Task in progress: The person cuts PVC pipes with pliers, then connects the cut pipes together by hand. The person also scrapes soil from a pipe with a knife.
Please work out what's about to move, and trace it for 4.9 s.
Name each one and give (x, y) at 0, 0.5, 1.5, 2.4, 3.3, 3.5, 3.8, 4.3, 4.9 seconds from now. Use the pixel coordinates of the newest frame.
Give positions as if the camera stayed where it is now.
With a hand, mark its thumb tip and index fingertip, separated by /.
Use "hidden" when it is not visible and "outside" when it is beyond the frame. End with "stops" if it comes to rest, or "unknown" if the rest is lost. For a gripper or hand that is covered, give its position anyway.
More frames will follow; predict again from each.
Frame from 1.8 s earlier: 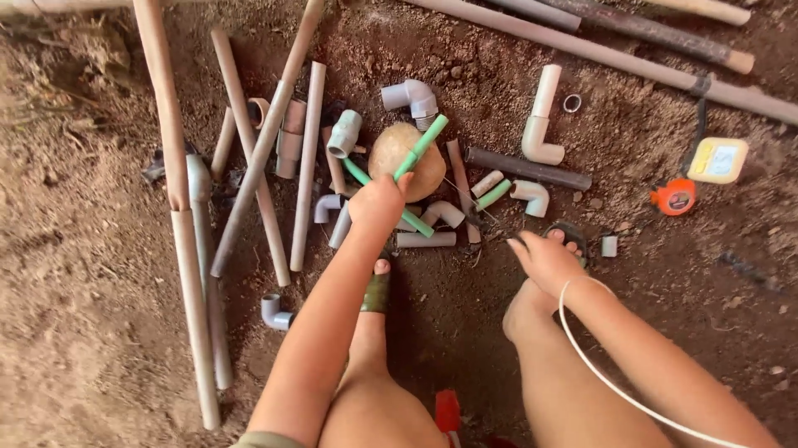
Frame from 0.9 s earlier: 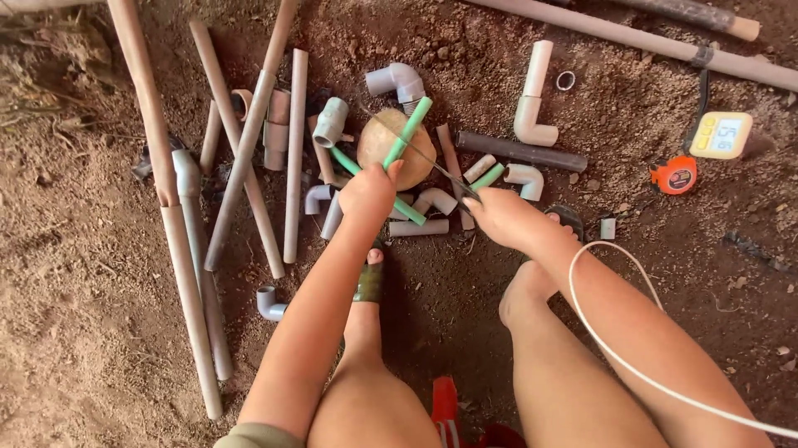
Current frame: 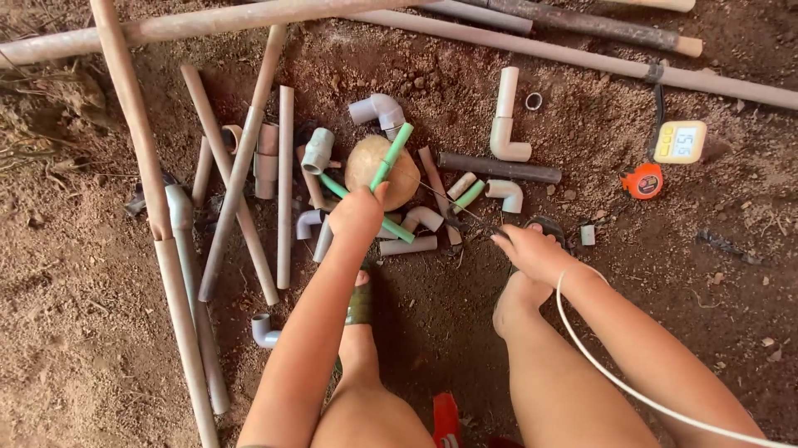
short straight green pipe: (390, 158) (391, 158) (389, 154) (390, 152) (335, 165) (319, 153) stops
rusty saw knife with black handle: (464, 210) (427, 196) (426, 195) (411, 180) (449, 152) (469, 146) (481, 100) (462, 124) (474, 129)
long white pipe with tan split sleeve: (162, 231) (162, 231) (162, 231) (162, 231) (162, 231) (162, 231) (149, 221) (101, 247) (73, 271)
medium-length gray pipe: (202, 321) (202, 321) (202, 321) (202, 321) (202, 321) (202, 321) (202, 321) (202, 321) (195, 289)
large gray elbow fitting: (178, 204) (178, 204) (178, 204) (178, 204) (178, 204) (178, 204) (178, 204) (178, 204) (160, 190)
left hand: (385, 188)/(367, 206) (383, 189)/(367, 209) (383, 185)/(369, 209) (387, 183)/(371, 203) (350, 209)/(330, 193) (271, 243)/(266, 244) (215, 302)/(185, 303) (176, 322)/(171, 323) (241, 333)/(220, 335)
right hand: (497, 236)/(505, 230) (467, 230)/(473, 226) (475, 234)/(482, 240) (449, 205)/(464, 229) (484, 204)/(482, 223) (500, 191)/(499, 201) (504, 170)/(504, 183) (494, 167)/(508, 167) (499, 166)/(513, 161)

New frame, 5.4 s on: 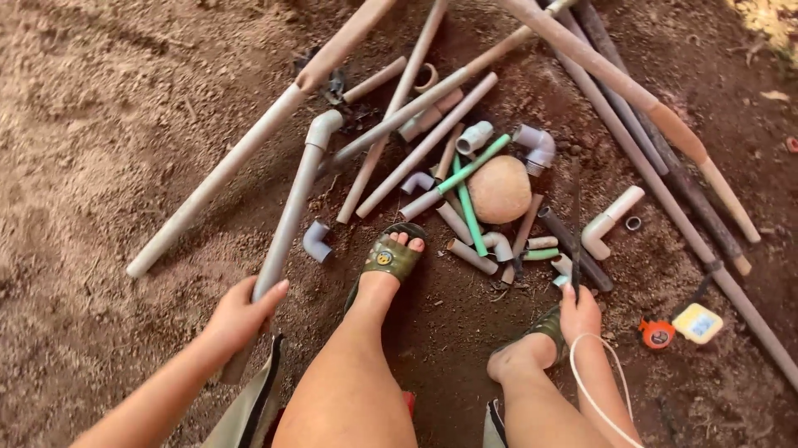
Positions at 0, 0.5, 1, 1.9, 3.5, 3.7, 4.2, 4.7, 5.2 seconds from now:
rusty saw knife with black handle: (576, 243) (539, 255) outside stops
long white pipe with tan split sleeve: (304, 83) (304, 83) (304, 83) (347, 95) (522, 239) (554, 243) (558, 240) (670, 242) outside
medium-length gray pipe: (274, 259) (418, 179) (610, 226) (664, 327) (662, 419) (675, 430) (659, 444) outside outside
large gray elbow fitting: (323, 126) (484, 9) outside (656, 200) (610, 286) (612, 295) (614, 310) (640, 306) outside
left hand: (288, 288)/(275, 296) (415, 252)/(409, 244) (505, 296)/(508, 252) (308, 139)/(299, 121) (485, 223)/(498, 202) (502, 242)/(512, 214) (521, 229)/(527, 211) (607, 228)/(607, 203) outside
right hand: (568, 286)/(565, 292) (538, 303)/(551, 298) (593, 204)/(605, 171) (658, 282)/(654, 260) (630, 337)/(628, 336) (625, 348)/(627, 347) (643, 361)/(628, 356) (668, 360)/(666, 367) outside

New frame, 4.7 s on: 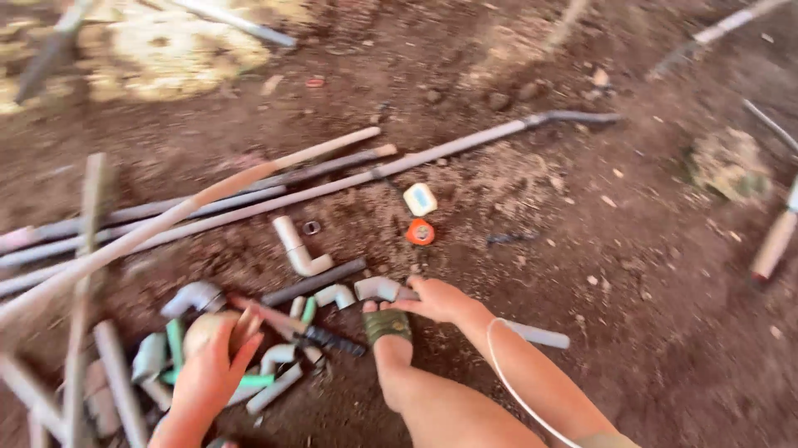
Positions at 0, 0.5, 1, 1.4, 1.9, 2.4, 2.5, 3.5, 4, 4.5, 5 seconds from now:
long white pipe with tan split sleeve: (237, 339) outside outside outside outside outside outside outside outside outside outside
medium-length gray pipe: (484, 319) (472, 287) (517, 334) (572, 329) (591, 319) (564, 313) (560, 311) (531, 329) (554, 332) (521, 365) (471, 336)
large gray elbow fitting: (375, 289) (319, 246) (338, 302) (357, 337) (362, 341) (357, 322) (362, 317) (371, 316) (381, 323) (375, 309) (372, 306)
left hand: (254, 343)/(239, 332) (229, 315)/(188, 260) (276, 426)/(250, 377) (322, 424)/(279, 357) (340, 432)/(263, 366) (345, 387)/(300, 335) (341, 378)/(311, 345) (341, 365)/(303, 350) (347, 369)/(298, 370) (348, 364)/(287, 372) (340, 349)/(291, 355)
right hand: (397, 305)/(414, 298) (364, 272)/(381, 259) (380, 338)/(405, 300) (399, 379)/(418, 302) (410, 376)/(420, 308) (394, 344)/(418, 305) (397, 342)/(421, 304) (363, 350)/(381, 298) (381, 357)/(393, 291) (358, 350)/(372, 276) (366, 355)/(388, 214)

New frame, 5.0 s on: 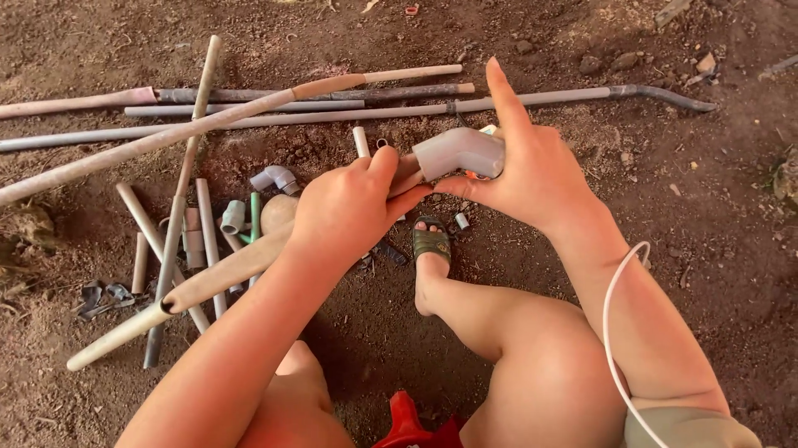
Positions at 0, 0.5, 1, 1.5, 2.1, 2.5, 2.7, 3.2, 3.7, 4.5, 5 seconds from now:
long white pipe with tan split sleeve: (178, 300) (186, 300) (204, 297) (205, 305) (213, 289) (223, 285) (238, 289) (250, 286) (243, 289) (236, 298) (221, 302)
medium-length gray pipe: (540, 188) (504, 164) (505, 184) (504, 209) (554, 204) (601, 213) (642, 206) (642, 210) (640, 224) (613, 240) (574, 263)
large gray elbow fitting: (459, 151) (448, 148) (414, 119) (402, 131) (419, 161) (431, 175) (435, 186) (445, 192) (441, 196) (431, 195) (423, 212)
left hand: (422, 185)/(384, 176) (411, 184)/(377, 168) (389, 168)/(346, 159) (381, 177)/(340, 164) (396, 194)/(368, 147) (421, 208)/(410, 152) (431, 207)/(417, 158) (441, 213)/(445, 166) (452, 223)/(432, 174) (443, 219)/(424, 176) (431, 236)/(409, 198)
right hand: (441, 196)/(494, 64) (452, 193)/(503, 57) (509, 136)/(518, 109) (498, 179)/(516, 155) (490, 184)/(478, 156) (496, 207)/(488, 171) (495, 216)/(489, 178) (496, 219)/(488, 193) (491, 216)/(486, 197) (475, 218)/(488, 219) (464, 220)/(464, 241)

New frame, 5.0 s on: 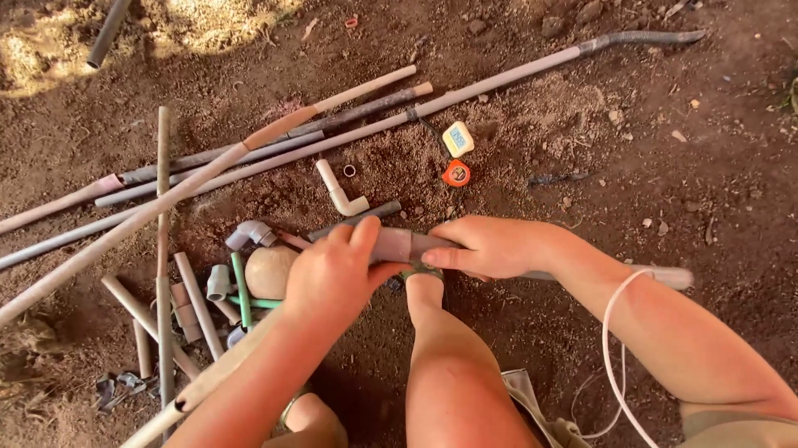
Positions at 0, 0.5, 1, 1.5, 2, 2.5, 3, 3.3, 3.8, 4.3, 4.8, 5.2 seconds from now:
long white pipe with tan split sleeve: (190, 397) (196, 399) (194, 390) (195, 370) (192, 374) (185, 383) (183, 385) (180, 395) (184, 395) (183, 392) (173, 371) (210, 353)
medium-length gray pipe: (555, 266) (572, 214) (537, 245) (501, 214) (545, 189) (544, 201) (550, 196) (564, 193) (566, 195) (506, 203) (529, 238) (596, 256)
large gray elbow fitting: (387, 244) (381, 237) (377, 238) (358, 211) (350, 203) (351, 207) (360, 218) (365, 222) (360, 226) (348, 215) (327, 184) (365, 174)
left hand: (400, 266)/(368, 233) (399, 260)/(361, 227) (389, 260)/(359, 223) (378, 231)/(349, 194) (368, 218)/(335, 180) (365, 223)/(344, 178) (372, 236)/(349, 194) (376, 241)/(351, 198) (374, 245)/(352, 201) (361, 231)/(333, 192) (333, 215)/(303, 184) (333, 240)/(304, 236)
right hand: (426, 247)/(438, 261) (427, 254)/(444, 217) (417, 253)/(424, 237) (451, 185)/(461, 173) (664, 179)/(658, 202) (674, 166)/(669, 200) (684, 152)/(680, 184) (714, 153)/(699, 178) (710, 152)/(700, 180) (636, 167)/(609, 171) (621, 218)/(607, 224) (649, 216)/(647, 221)

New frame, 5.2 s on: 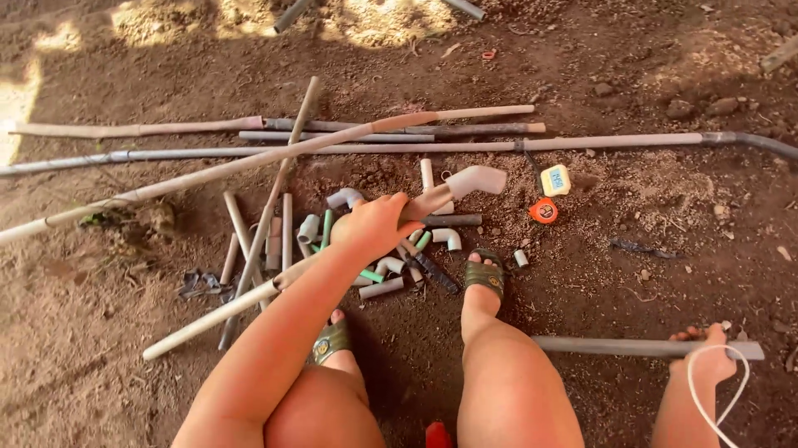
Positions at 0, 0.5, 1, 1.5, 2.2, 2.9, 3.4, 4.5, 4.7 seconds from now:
long white pipe with tan split sleeve: (284, 280) (281, 294) (265, 305) (241, 311) (330, 241) (334, 216) (217, 310) (237, 311) (242, 312)
medium-length gray pipe: (646, 347) (562, 254) (562, 254) (562, 254) (562, 254) (563, 217) (598, 71) (687, 80) (696, 67)
large gray elbow fitting: (476, 180) (488, 209) (480, 224) (560, 201) (536, 289) (542, 296) (549, 307) stops
left hand: (419, 228)/(394, 216) (429, 245)/(415, 218) (427, 263)/(410, 242) (405, 257)/(389, 239) (349, 249)/(335, 238) (353, 226)/(347, 194) (405, 206)/(393, 168) (453, 239)/(414, 155) (455, 244)/(424, 164)
right hand: (718, 328)/(714, 332) (551, 207)/(553, 193) (474, 225)/(472, 215) (564, 219)/(560, 188) (536, 285)/(547, 284) (531, 223)/(521, 233) (480, 151)/(477, 154) (463, 194)/(455, 188) (460, 198)/(455, 193)

